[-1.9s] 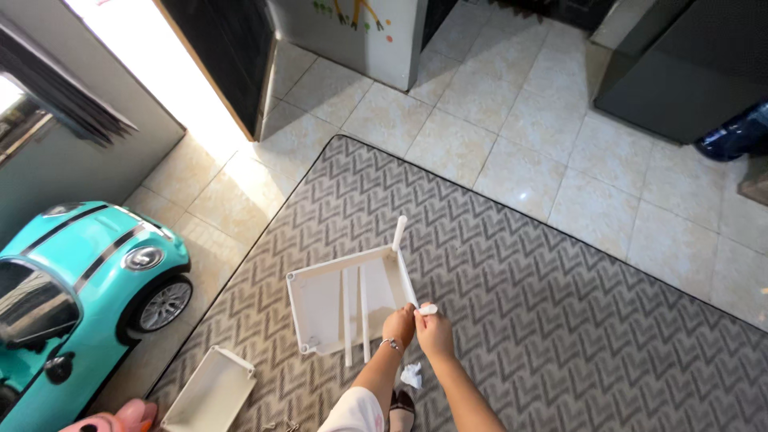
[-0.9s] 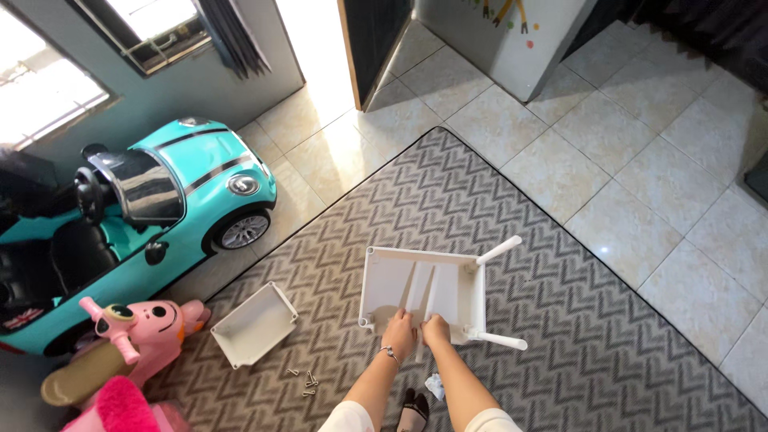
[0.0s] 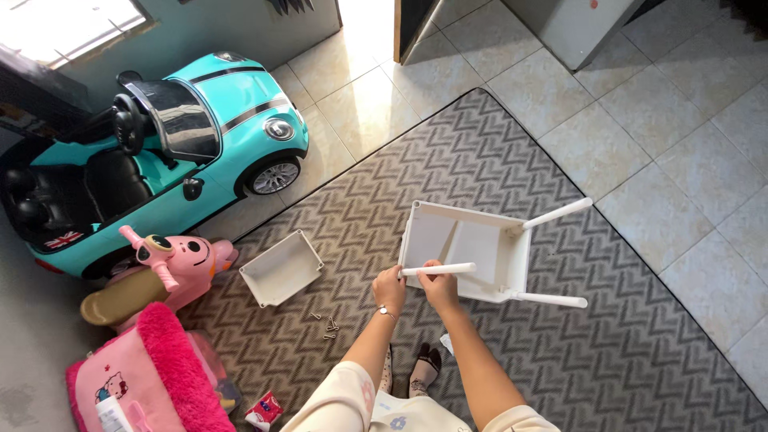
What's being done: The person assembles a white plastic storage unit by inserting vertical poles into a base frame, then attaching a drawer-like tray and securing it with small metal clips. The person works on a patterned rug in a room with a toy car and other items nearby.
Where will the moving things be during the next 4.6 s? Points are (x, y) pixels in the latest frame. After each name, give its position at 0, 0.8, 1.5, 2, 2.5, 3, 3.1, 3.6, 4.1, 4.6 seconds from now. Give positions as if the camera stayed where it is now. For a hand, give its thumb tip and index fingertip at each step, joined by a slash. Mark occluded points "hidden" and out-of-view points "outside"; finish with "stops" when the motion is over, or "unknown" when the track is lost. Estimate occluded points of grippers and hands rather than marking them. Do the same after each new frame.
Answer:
white plastic pole: (438, 270) (402, 273) (399, 275) (399, 268) (405, 268) stops
white plastic pole: (449, 244) (449, 244) (449, 244) (449, 244) (449, 244) (449, 244) (444, 265) (448, 261) (460, 193) (455, 195)
left hand: (405, 277)/(401, 267) (402, 270)/(403, 268) (408, 269)/(402, 265) (407, 269)/(401, 272) (409, 266)/(401, 272) (413, 277)/(402, 268) (410, 280)/(400, 268) (397, 257)/(392, 249) (412, 252)/(411, 237) (412, 250)/(413, 237)
right hand: (418, 270)/(424, 270) (400, 270)/(402, 269) (392, 268)/(398, 269) (389, 257)/(396, 267) (397, 255)/(398, 264) (426, 268)/(442, 259) (439, 262)/(457, 260) (444, 259)/(448, 264) (442, 200)/(448, 204) (436, 198)/(441, 198)

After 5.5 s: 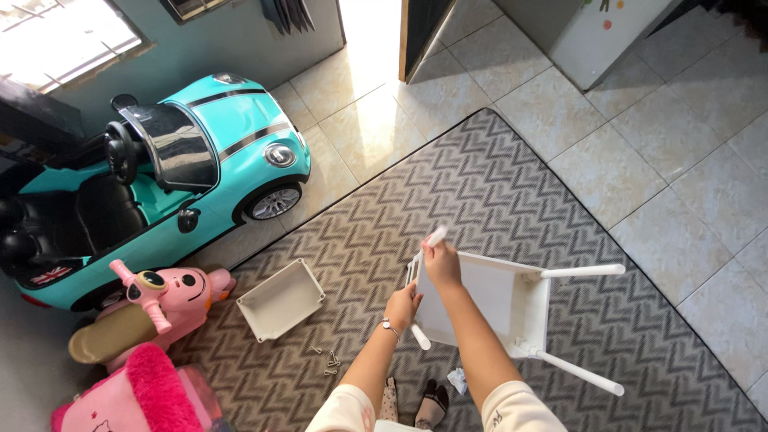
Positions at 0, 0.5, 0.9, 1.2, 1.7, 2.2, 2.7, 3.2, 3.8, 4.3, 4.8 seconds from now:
white plastic tiered storage cart: (482, 306) (483, 300) (475, 288) stops
white plastic tray: (281, 300) (281, 300) (281, 300) (281, 300) (281, 300) (281, 300) (281, 300) (281, 300) (281, 300) (294, 303) (297, 306)
left hand: (421, 295)/(421, 280) (422, 294)/(422, 280) (412, 298)/(400, 281) (386, 317)/(370, 299) (329, 399)/(302, 382) outside outside outside/(182, 419) (250, 358)/(236, 353) (272, 318)/(264, 319) (273, 330)/(266, 323)
right hand: (422, 243)/(429, 238) (422, 243)/(427, 239) (433, 280)/(454, 262) (445, 317)/(460, 297) (432, 384)/(442, 361) (366, 422)/(371, 391) (313, 431)/(321, 418) (287, 383)/(303, 340) (303, 321)/(321, 301) (322, 295)/(334, 281) (327, 301)/(326, 292)

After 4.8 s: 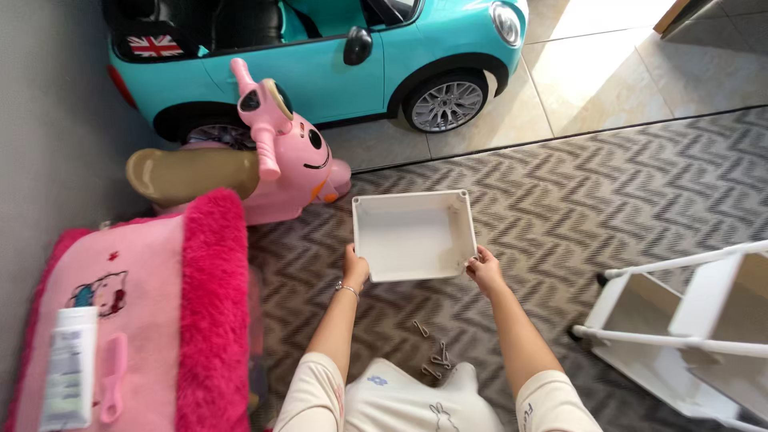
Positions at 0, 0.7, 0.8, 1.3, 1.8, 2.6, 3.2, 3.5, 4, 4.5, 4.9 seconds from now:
white plastic tray: (414, 235) (534, 171) (631, 124) hidden hidden hidden hidden hidden hidden hidden hidden
left hand: (361, 252)/(356, 238) (343, 224)/(335, 150) (355, 175)/(344, 57) unknown
right hand: (466, 251)/(467, 237) outside/(759, 242) outside unknown

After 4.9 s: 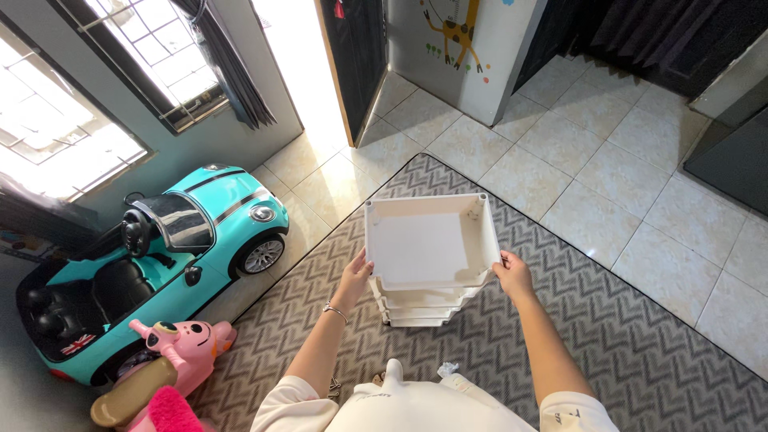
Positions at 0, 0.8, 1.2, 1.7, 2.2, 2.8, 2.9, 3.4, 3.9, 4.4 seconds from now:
white plastic tiered storage cart: (422, 302) (422, 302) (405, 294) (405, 270) (407, 262) (388, 269) (386, 273) (397, 275) stops
white plastic tray: (431, 241) (421, 239) (430, 227) (443, 202) (454, 203) (460, 225) (460, 231) (471, 229) stops
left hand: (373, 262)/(367, 247) (361, 278)/(361, 270) (372, 265)/(371, 262) (394, 234)/(389, 233) (403, 241)/(399, 242) (415, 244)/(407, 249) (416, 248)/(408, 251) (422, 242)/(413, 249) (425, 243)/(415, 240) (421, 247)/(419, 229)
right hand: (493, 262)/(496, 251) (441, 261)/(449, 239) (388, 258)/(382, 246) (388, 226)/(385, 217) (396, 218)/(391, 208) (429, 225)/(425, 217) (431, 226)/(428, 219) stops

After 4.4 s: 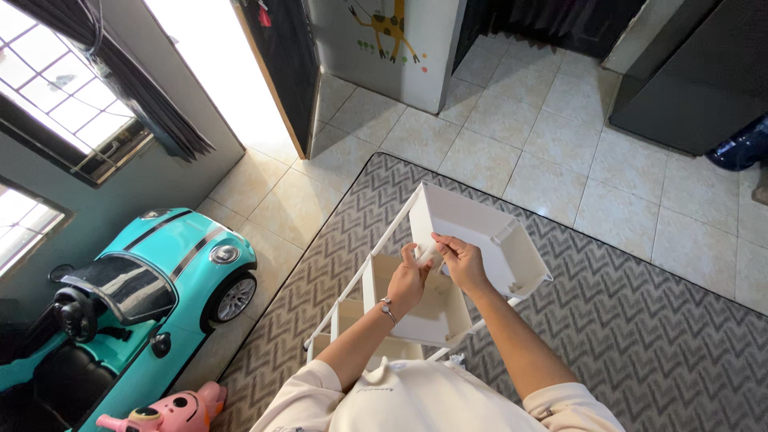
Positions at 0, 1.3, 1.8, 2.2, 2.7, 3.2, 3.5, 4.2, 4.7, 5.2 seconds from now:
white plastic tiered storage cart: (410, 306) (402, 280) (425, 292) (434, 295) (429, 296) (430, 296) (424, 296) (408, 311) (387, 298) (390, 295)
white plastic tray: (479, 240) (452, 210) (477, 222) (485, 225) (484, 227) (484, 228) (479, 228) (422, 242) (375, 222) (364, 222)
left hand: (423, 265)/(416, 246) (441, 270)/(428, 261) (411, 236)/(404, 223) (418, 240)/(417, 236) (419, 242)/(418, 238) (419, 241)/(416, 236) (407, 246)/(409, 238) (351, 231)/(347, 220) (425, 251)/(419, 237) (416, 258)/(417, 253)
right hand: (437, 244)/(432, 235) (428, 257)/(434, 251) (466, 273)/(466, 265) (438, 251)/(443, 229) (431, 236)/(422, 217) (427, 238)/(419, 220) (417, 240)/(417, 220) (488, 233)/(496, 235) (439, 234)/(441, 240) (418, 265)/(417, 256)

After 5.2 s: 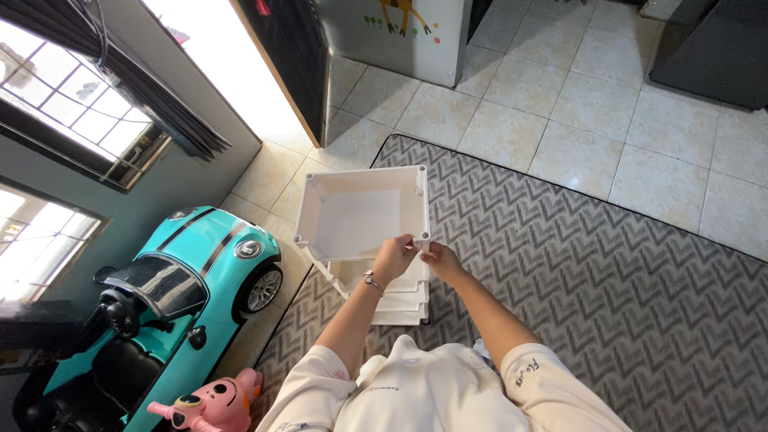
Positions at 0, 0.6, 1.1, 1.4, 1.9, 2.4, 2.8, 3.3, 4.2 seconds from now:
white plastic tiered storage cart: (390, 286) (407, 291) (420, 290) (418, 292) (403, 296) (394, 296) (387, 299) (380, 306) (378, 313)
white plastic tray: (364, 214) (362, 216) (369, 231) (363, 235) (352, 232) (353, 227) (334, 239) (324, 248) (319, 252)
left hand: (416, 248)/(417, 242) (408, 251)/(408, 244) (398, 246)/(401, 251) (402, 237)/(408, 245) (402, 249)/(395, 247) (380, 273)/(376, 263) (343, 299)/(345, 284) (380, 235)/(362, 252) (376, 243)/(366, 257)
right hand: (421, 254)/(420, 246) (419, 258)/(418, 254) (412, 269)/(420, 272) (410, 270)/(418, 274) (399, 267)/(405, 267) (398, 269)/(409, 266) (397, 241)/(394, 247) (392, 256)/(390, 262) (386, 265)/(381, 269)

